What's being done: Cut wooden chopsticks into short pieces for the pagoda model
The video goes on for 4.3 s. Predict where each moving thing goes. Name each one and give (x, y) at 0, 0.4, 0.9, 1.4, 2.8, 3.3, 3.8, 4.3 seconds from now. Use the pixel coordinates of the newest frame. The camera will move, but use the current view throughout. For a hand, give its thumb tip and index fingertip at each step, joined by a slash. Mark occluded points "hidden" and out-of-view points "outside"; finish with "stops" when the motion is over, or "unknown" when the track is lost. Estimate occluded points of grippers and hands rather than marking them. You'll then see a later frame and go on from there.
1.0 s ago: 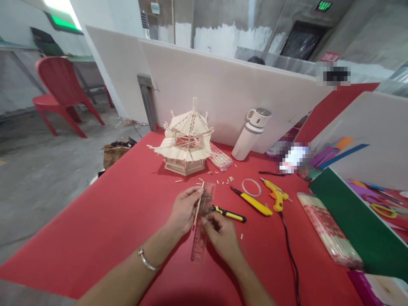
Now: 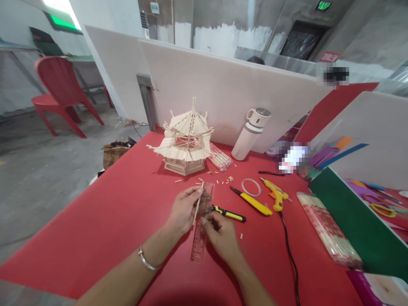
clear plastic ruler: (201, 223) (209, 224) (256, 223) (264, 234) stops
black and yellow cutting pliers: (215, 212) (215, 212) (215, 212) (213, 216) (215, 201) stops
wooden chopstick: (198, 205) (198, 203) (196, 202) (195, 196) (191, 190) stops
right hand: (203, 219)/(204, 228) (212, 215)/(206, 217) (257, 219)/(258, 211) (218, 238)/(226, 210) (222, 227)/(220, 195) stops

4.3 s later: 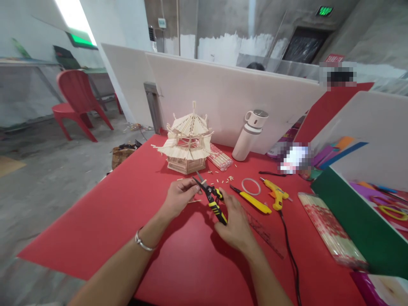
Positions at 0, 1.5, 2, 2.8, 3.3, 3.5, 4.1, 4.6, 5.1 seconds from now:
left hand: (201, 188)/(201, 192) (203, 191)/(202, 196) (202, 191)/(202, 196) (202, 189)/(202, 197) (202, 190)/(198, 202) (202, 190)/(199, 201) (203, 191)/(203, 200) (203, 191)/(204, 200) (203, 190)/(205, 197)
right hand: (220, 222)/(219, 191) (215, 216)/(218, 194) (217, 219)/(215, 201) (218, 216)/(218, 195) (218, 218)/(219, 194) (218, 217)/(217, 199) (220, 220)/(219, 192) (219, 218)/(218, 197) (218, 218)/(219, 193)

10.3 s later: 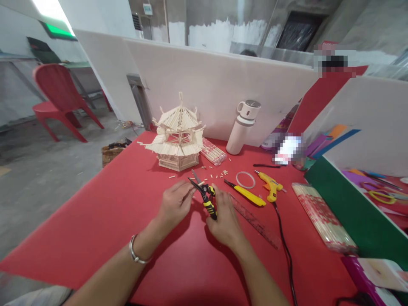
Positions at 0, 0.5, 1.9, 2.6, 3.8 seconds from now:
left hand: (193, 188)/(197, 191) (193, 188)/(195, 195) (193, 188)/(192, 199) (195, 187)/(194, 197) (200, 192)/(197, 193)
right hand: (211, 215)/(212, 186) (211, 216)/(211, 190) (211, 214)/(212, 191) (213, 214)/(214, 187) (209, 218)/(206, 196)

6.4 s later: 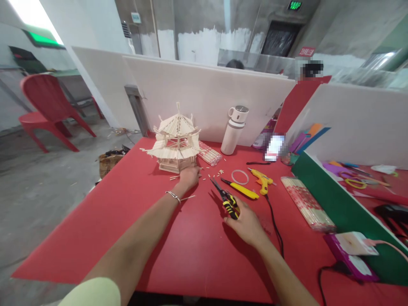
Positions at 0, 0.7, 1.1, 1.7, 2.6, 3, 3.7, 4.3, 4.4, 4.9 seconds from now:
black and yellow cutting pliers: (227, 199) (203, 191) (205, 190) (204, 192) (205, 191) (207, 191) (212, 188) (214, 184) stops
short wooden chopstick piece: hidden hidden (189, 174) (190, 175) (190, 175) (192, 177) (193, 177) (197, 179) stops
right hand: (227, 217)/(228, 198) (208, 212)/(191, 199) (205, 212)/(196, 199) (205, 216)/(197, 201) (211, 216)/(198, 202) (207, 213)/(200, 200) (213, 207)/(202, 189) (216, 203)/(204, 184) stops

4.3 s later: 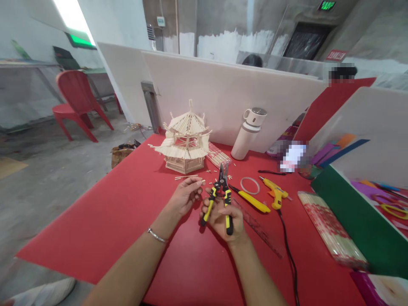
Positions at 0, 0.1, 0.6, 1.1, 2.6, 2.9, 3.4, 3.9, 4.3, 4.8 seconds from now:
black and yellow cutting pliers: (221, 190) (223, 191) (223, 189) (218, 188) hidden (232, 189) (228, 186) (217, 192) stops
wooden chopstick: hidden hidden hidden (180, 204) (180, 204) (180, 204) (197, 204) (200, 201) stops
left hand: (203, 183)/(200, 181) (203, 183)/(200, 181) (205, 184)/(203, 182) (220, 202)/(221, 188) (209, 184)/(209, 182) (188, 182)/(191, 182) (189, 201)/(190, 203) (192, 196)/(192, 199) stops
right hand: (222, 212)/(210, 189) (222, 212)/(211, 189) (222, 211)/(213, 187) (214, 205)/(224, 184) unknown

